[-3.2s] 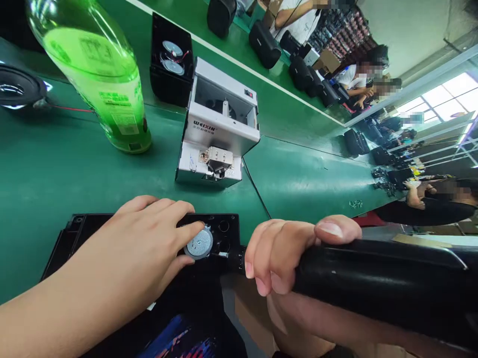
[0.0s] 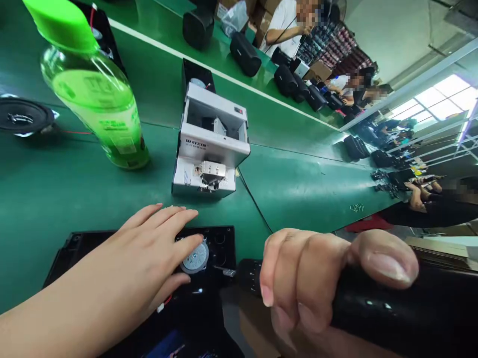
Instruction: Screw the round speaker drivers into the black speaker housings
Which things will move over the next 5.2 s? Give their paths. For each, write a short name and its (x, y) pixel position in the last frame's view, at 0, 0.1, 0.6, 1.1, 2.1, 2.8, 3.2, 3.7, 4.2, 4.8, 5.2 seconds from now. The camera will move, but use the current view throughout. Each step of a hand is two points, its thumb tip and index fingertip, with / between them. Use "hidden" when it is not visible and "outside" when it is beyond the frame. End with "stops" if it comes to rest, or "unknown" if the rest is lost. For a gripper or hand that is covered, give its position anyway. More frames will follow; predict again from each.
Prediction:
black electric screwdriver: (366, 301) (340, 292) (295, 283) (296, 322) hidden hidden hidden hidden (233, 222) hidden hidden
left hand: (178, 263)/(196, 246) (174, 258)/(196, 245) (175, 262)/(195, 250) (175, 262)/(194, 250) (177, 299)/(189, 271) (164, 312)/(184, 281) (161, 314)/(186, 279) unknown
right hand: (391, 283)/(356, 281) (369, 280)/(323, 278) (325, 268)/(285, 267) (278, 305)/(243, 350) unknown

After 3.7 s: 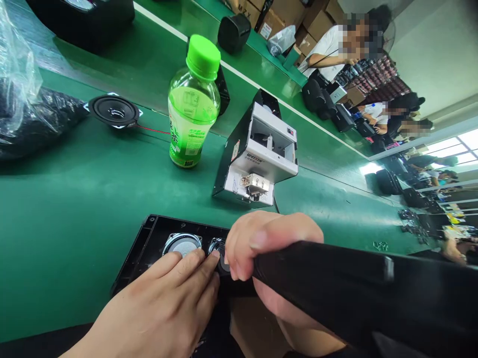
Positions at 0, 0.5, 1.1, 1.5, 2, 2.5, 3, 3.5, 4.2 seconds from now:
black electric screwdriver: (351, 293) (344, 251) hidden hidden hidden hidden outside hidden (448, 227)
right hand: (299, 248)/(255, 252) (352, 318)/(238, 216) unknown

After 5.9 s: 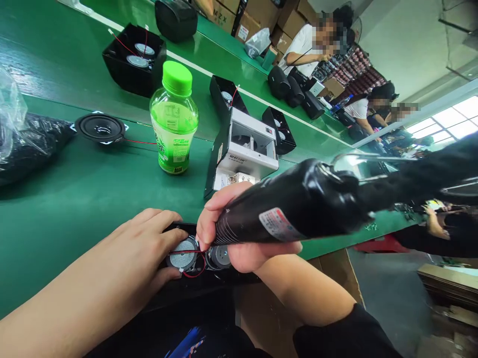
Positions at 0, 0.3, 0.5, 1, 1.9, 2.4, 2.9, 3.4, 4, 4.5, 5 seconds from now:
black electric screwdriver: hidden (323, 201) (418, 196) (360, 152) (263, 286) (276, 331) (250, 345) (226, 346) (250, 340) (444, 184) (370, 133)
left hand: (172, 260)/(186, 247) (170, 262)/(184, 246) (165, 259)/(181, 243) (165, 259)/(185, 239) (170, 258)/(186, 253) (172, 263)/(188, 252) (173, 264)/(188, 253) (172, 266)/(187, 255) (168, 265)/(185, 251) (171, 259)/(192, 244) (166, 251)/(176, 219)

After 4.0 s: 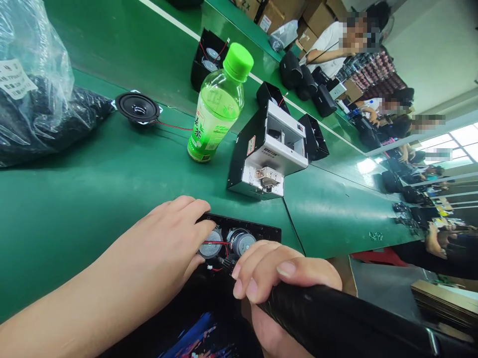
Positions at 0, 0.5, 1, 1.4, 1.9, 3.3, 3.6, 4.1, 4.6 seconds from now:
black electric screwdriver: (336, 318) outside (450, 135) outside (346, 160) hidden (375, 204) (388, 202) (380, 200)
left hand: (191, 247)/(208, 237) (193, 242)/(213, 231) (193, 234)/(205, 204) (210, 257)/(205, 189) (205, 281)/(201, 200) (212, 223)/(210, 239) (212, 221)/(208, 238) (209, 222)/(209, 240) (215, 240)/(211, 214)

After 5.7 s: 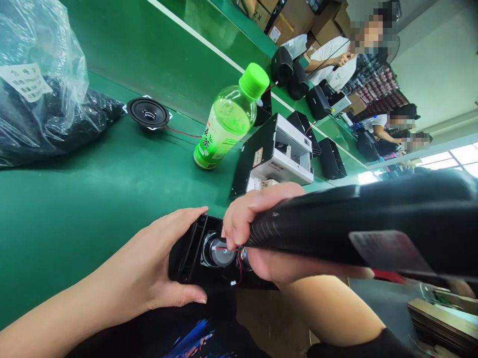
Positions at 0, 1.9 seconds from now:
left hand: (203, 295)/(206, 213) (197, 278)/(204, 203)

